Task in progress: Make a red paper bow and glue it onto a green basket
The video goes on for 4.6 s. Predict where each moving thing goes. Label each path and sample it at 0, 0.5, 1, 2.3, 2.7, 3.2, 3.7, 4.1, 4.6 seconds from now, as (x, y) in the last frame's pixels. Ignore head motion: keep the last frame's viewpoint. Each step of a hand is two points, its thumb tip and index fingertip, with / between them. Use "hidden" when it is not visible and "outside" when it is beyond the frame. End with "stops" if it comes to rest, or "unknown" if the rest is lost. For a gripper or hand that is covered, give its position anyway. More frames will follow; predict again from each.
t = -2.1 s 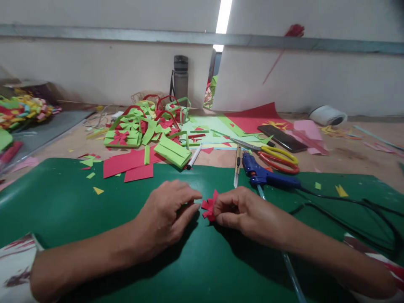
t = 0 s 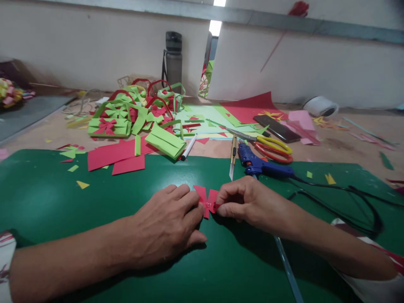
left hand: (207, 241)/(198, 220) (211, 244)/(199, 221) (210, 245)/(198, 219) (209, 247)/(204, 221) (207, 246)/(205, 219) stops

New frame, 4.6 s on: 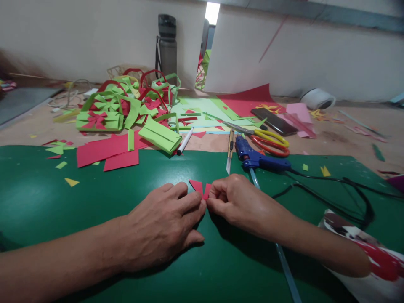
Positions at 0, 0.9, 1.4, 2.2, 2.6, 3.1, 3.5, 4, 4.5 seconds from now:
left hand: (204, 237)/(202, 213) (207, 238)/(203, 213) (204, 239)/(202, 215) (205, 236)/(204, 212) (205, 237)/(204, 211) (204, 239)/(202, 212) (205, 239)/(202, 211) (210, 250)/(200, 214) (210, 248)/(203, 212)
right hand: (212, 201)/(222, 211) (214, 195)/(213, 200) (213, 199)/(217, 202) (216, 198)/(217, 204) (217, 198)/(217, 205) (217, 198)/(218, 206) (214, 192)/(216, 200) (228, 213)/(207, 208) (220, 221)/(210, 217)

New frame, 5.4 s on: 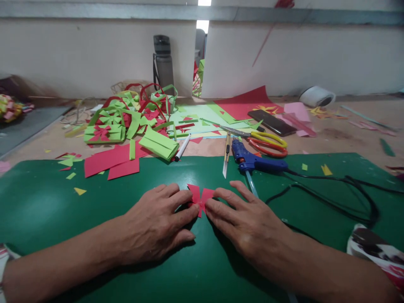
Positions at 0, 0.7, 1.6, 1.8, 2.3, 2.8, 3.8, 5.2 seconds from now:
left hand: (198, 235)/(198, 215) (198, 242)/(200, 217) (199, 242)/(204, 215) (201, 242)/(204, 217) (199, 241)/(204, 215) (200, 242)/(204, 217) (200, 247)/(204, 216) (200, 241)/(202, 213)
right hand: (215, 223)/(204, 215) (218, 218)/(205, 212) (223, 218)/(206, 214) (224, 214)/(205, 215) (222, 214)/(205, 215) (229, 208)/(208, 213) (222, 212)/(201, 209) (217, 220)/(207, 207)

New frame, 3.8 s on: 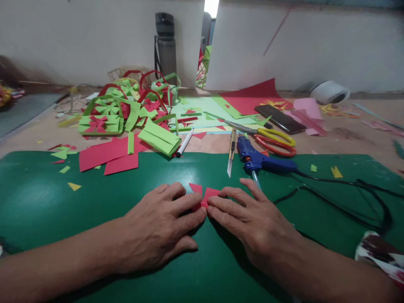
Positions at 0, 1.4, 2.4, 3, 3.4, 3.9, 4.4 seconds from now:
blue hot glue gun: (256, 160) (256, 160) (256, 160) (306, 138) (266, 181) (255, 181) (242, 181)
left hand: (203, 252)/(207, 218) (203, 246)/(204, 214) (219, 270)/(210, 219) (214, 262)/(209, 219) (212, 262)/(208, 215) (214, 264)/(207, 213) (213, 265)/(207, 212)
right hand: (227, 216)/(204, 211) (221, 223)/(210, 209) (271, 175)/(258, 168) (284, 156)/(272, 148) (252, 210)/(245, 218) unknown

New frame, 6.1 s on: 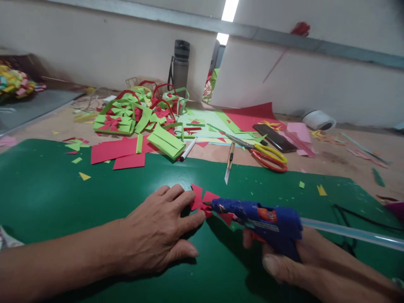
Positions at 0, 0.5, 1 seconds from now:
right hand: (263, 254)/(249, 235) (260, 254)/(244, 236) (252, 260)/(242, 243)

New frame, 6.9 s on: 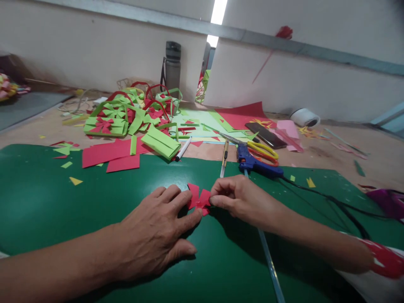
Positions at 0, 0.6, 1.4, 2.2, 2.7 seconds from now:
right hand: (210, 200)/(215, 207) (205, 202)/(207, 207) (206, 202)/(206, 209) (207, 203)/(206, 208) (207, 202)/(207, 206)

